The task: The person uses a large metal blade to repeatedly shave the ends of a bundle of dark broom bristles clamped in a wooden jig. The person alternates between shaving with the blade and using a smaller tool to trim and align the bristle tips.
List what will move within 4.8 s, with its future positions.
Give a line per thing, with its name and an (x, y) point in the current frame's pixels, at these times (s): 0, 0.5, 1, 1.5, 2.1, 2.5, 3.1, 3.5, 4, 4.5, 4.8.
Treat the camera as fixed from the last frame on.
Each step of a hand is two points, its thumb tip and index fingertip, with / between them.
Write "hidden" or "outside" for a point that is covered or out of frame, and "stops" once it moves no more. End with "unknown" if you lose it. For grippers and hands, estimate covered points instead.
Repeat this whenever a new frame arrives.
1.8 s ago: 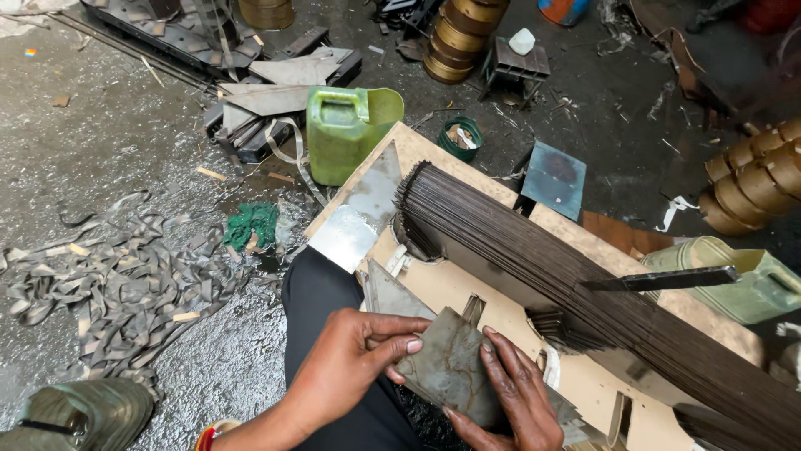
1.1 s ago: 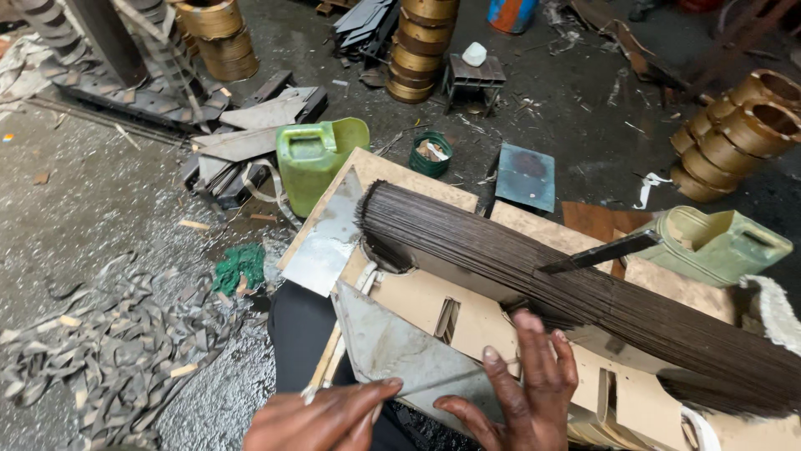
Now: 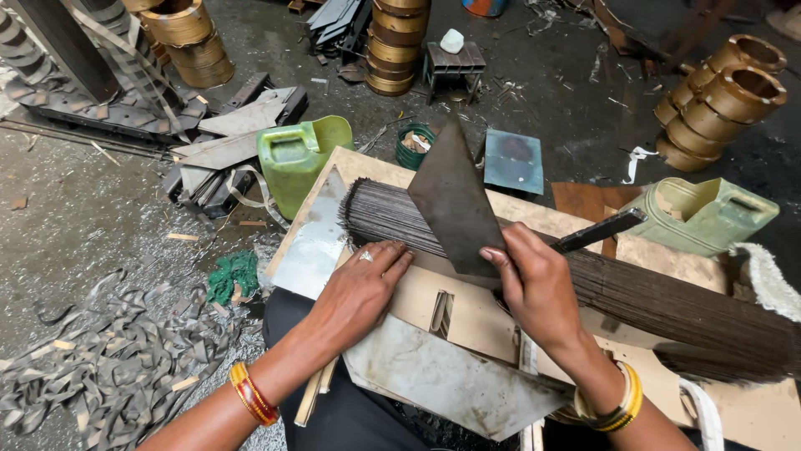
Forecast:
grey trapezoid metal sheet: (453, 200) (435, 212) (415, 230) (421, 251) (422, 263) (424, 264) (426, 265) (426, 266) (437, 269) stops
grey trapezoid metal sheet: (451, 380) (451, 380) (451, 380) (451, 380) (451, 380) (451, 380) (451, 380) (451, 380) (429, 368) (423, 373) (421, 376)
left hand: (391, 279)/(408, 247) (389, 283)/(411, 246) (386, 290)/(408, 255) (363, 239)/(381, 216) (360, 258)/(373, 239) (363, 259)/(370, 247) (363, 262)/(371, 248) (363, 259)/(373, 244) (370, 420)/(404, 292) (366, 414)/(397, 297) (363, 409)/(395, 310)
right hand: (489, 250)/(496, 241) (478, 250)/(484, 238) (469, 260)/(474, 249) (499, 279)/(467, 244) (487, 290)/(474, 267) (484, 296)/(474, 267) (485, 295)/(473, 270) (484, 296)/(471, 277) outside/(455, 359) outside/(461, 359) (465, 449)/(462, 355)

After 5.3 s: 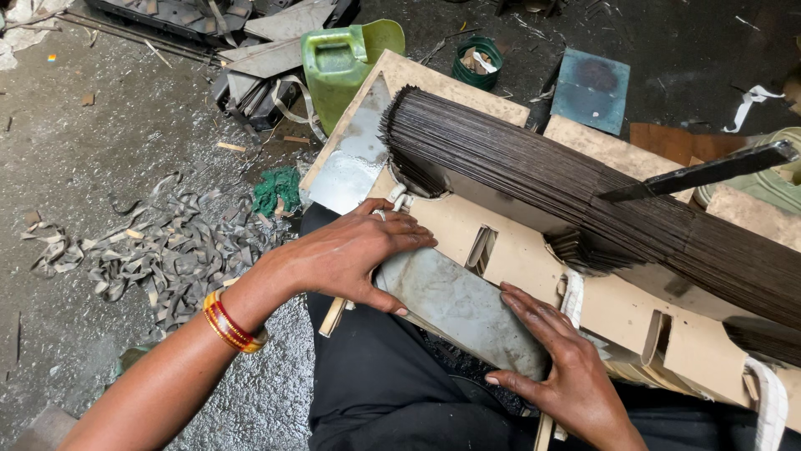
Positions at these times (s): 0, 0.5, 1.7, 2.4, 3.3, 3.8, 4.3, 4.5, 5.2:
long black-handled knife: (701, 174) (701, 174) outside (740, 290) outside outside outside outside outside
grey trapezoid metal sheet: (457, 307) (472, 301) (403, 146) (779, 121) (770, 302) (779, 321) (791, 321) (796, 321) (800, 322)
left hand: (398, 318)/(430, 237) (407, 303)/(441, 225) (359, 206)/(355, 177) (598, 199)/(614, 167) (670, 301)/(724, 294) (682, 309)/(699, 301) (693, 307)/(712, 302) (695, 306)/(720, 302) (721, 312)/(730, 307)
right hand: (481, 383)/(499, 288) (512, 368)/(522, 281) outside (703, 291)/(699, 281) (773, 400)/(791, 392) outside outside outside outside

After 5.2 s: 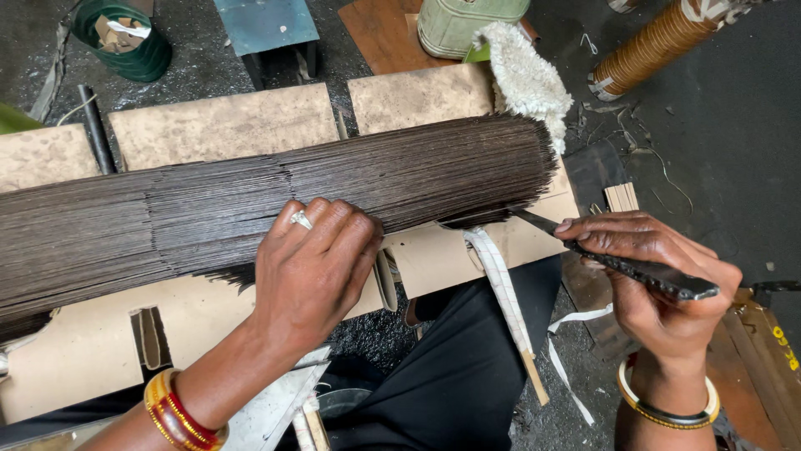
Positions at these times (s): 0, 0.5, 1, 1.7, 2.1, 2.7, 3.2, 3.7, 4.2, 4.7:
long black-handled knife: (619, 262) (589, 216) (581, 272) (578, 281) (575, 281) (578, 283) (586, 262) (545, 96) (488, 87) (488, 87)
grey trapezoid metal sheet: (407, 225) (408, 223) (412, 219) (421, 224) (413, 222) (419, 221) (422, 219) (422, 206) (436, 201) (423, 199)
left hand: (375, 239)/(368, 236) (377, 242)/(377, 234) (381, 250)/(391, 242) (389, 258)/(392, 255) (382, 253)/(385, 244) (385, 252)/(389, 242) (391, 253)/(389, 249) (404, 232)/(397, 236) (396, 234)/(386, 230) (396, 233)/(385, 231)
right hand: (616, 246)/(592, 240) (582, 216)/(558, 210) (576, 260)/(567, 262) (574, 255)/(565, 265) (572, 257)/(563, 267) (574, 251)/(571, 266) (583, 243)/(566, 249) (569, 104)/(568, 103) (459, 195)/(471, 178) (445, 216)/(432, 203)

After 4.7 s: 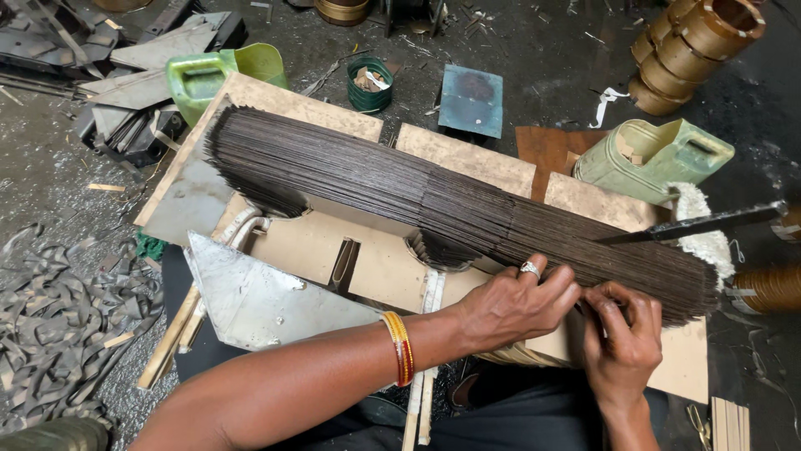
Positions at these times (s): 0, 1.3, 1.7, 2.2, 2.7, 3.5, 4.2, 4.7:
grey trapezoid metal sheet: (569, 287) (560, 287) (528, 276) (528, 276) (528, 276) (528, 276) hidden hidden
grey trapezoid metal sheet: hidden hidden hidden (328, 315) (329, 319) (462, 331) (603, 302) (590, 290)
left hand: (554, 295)/(547, 289) (546, 310)/(543, 277) (430, 321)/(469, 291) (233, 293)/(250, 240) (232, 294)/(250, 245) (257, 291)/(290, 234) (418, 334)/(437, 297) (410, 315)/(428, 273)
right hand: (591, 307)/(591, 289) (582, 314)/(581, 292) (572, 316)/(572, 297) (298, 374)/(306, 279) (310, 367)/(320, 285) (428, 366)/(460, 283) (645, 315)/(631, 282) (595, 300)/(568, 262)

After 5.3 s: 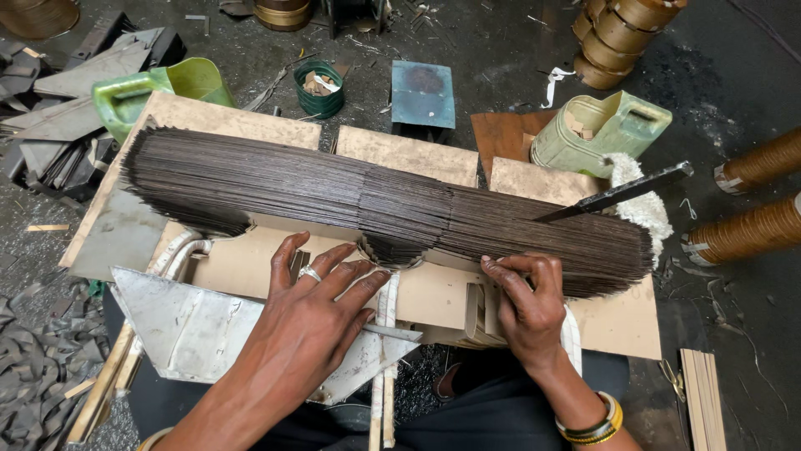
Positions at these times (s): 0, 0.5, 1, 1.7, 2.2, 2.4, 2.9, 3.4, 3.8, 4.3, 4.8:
grey trapezoid metal sheet: (513, 272) (511, 268) (473, 264) (473, 264) (473, 264) (473, 264) (473, 264) (473, 264) hidden hidden hidden
grey trapezoid metal sheet: (244, 336) (244, 336) (276, 349) (272, 340) (276, 338) (278, 338) (283, 333) (291, 326) (310, 308) (319, 308) (320, 304)
left hand: (366, 311)/(381, 274) (335, 326)/(348, 290) (244, 327)/(248, 266) (254, 405)/(283, 297) (260, 401)/(280, 296) (259, 406)/(282, 297) (266, 396)/(281, 299) (271, 387)/(283, 299) (284, 358)/(288, 300) (285, 354)/(291, 290) (288, 311)/(296, 285)
right hand: (504, 281)/(487, 258) (498, 285)/(485, 260) (494, 283)/(484, 265) (417, 351)/(392, 334) (413, 359)/(392, 332) (415, 356)/(391, 331) (418, 350)/(396, 330) (419, 348)/(397, 325) (433, 325)/(407, 308) (436, 312)/(409, 302) (447, 301)/(420, 294)

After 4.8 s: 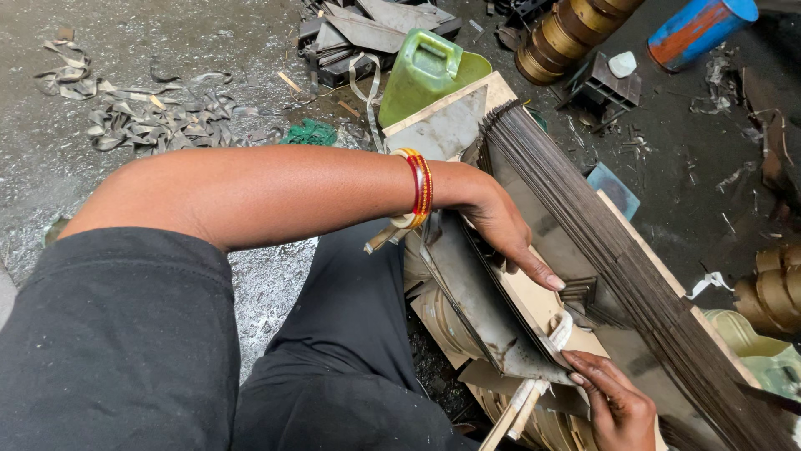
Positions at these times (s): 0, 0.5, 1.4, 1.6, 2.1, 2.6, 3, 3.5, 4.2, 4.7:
long black-handled knife: (773, 398) (773, 398) (773, 398) (773, 398) (773, 398) (773, 398) (773, 398) (773, 398) outside outside
grey trapezoid metal sheet: (503, 298) (507, 296) (507, 297) (511, 298) (509, 296) (511, 288) (500, 273) (500, 225) (471, 201) (503, 193)
left hand: (551, 294)/(501, 272) (480, 303)/(500, 268) (469, 301)/(504, 269) (490, 298)/(507, 271) (485, 291)/(507, 274) (481, 299)/(545, 260) (486, 297)/(576, 288) (497, 255)/(523, 238) (467, 233)/(490, 228) (498, 199)/(515, 179)
right hand: (587, 380)/(570, 356) (586, 382)/(568, 356) (588, 384)/(570, 355) (584, 378)/(572, 353) (584, 383)/(577, 353) (591, 390)/(587, 379) (592, 388)/(609, 362) outside (779, 423)/(797, 424) (733, 438)/(749, 421)

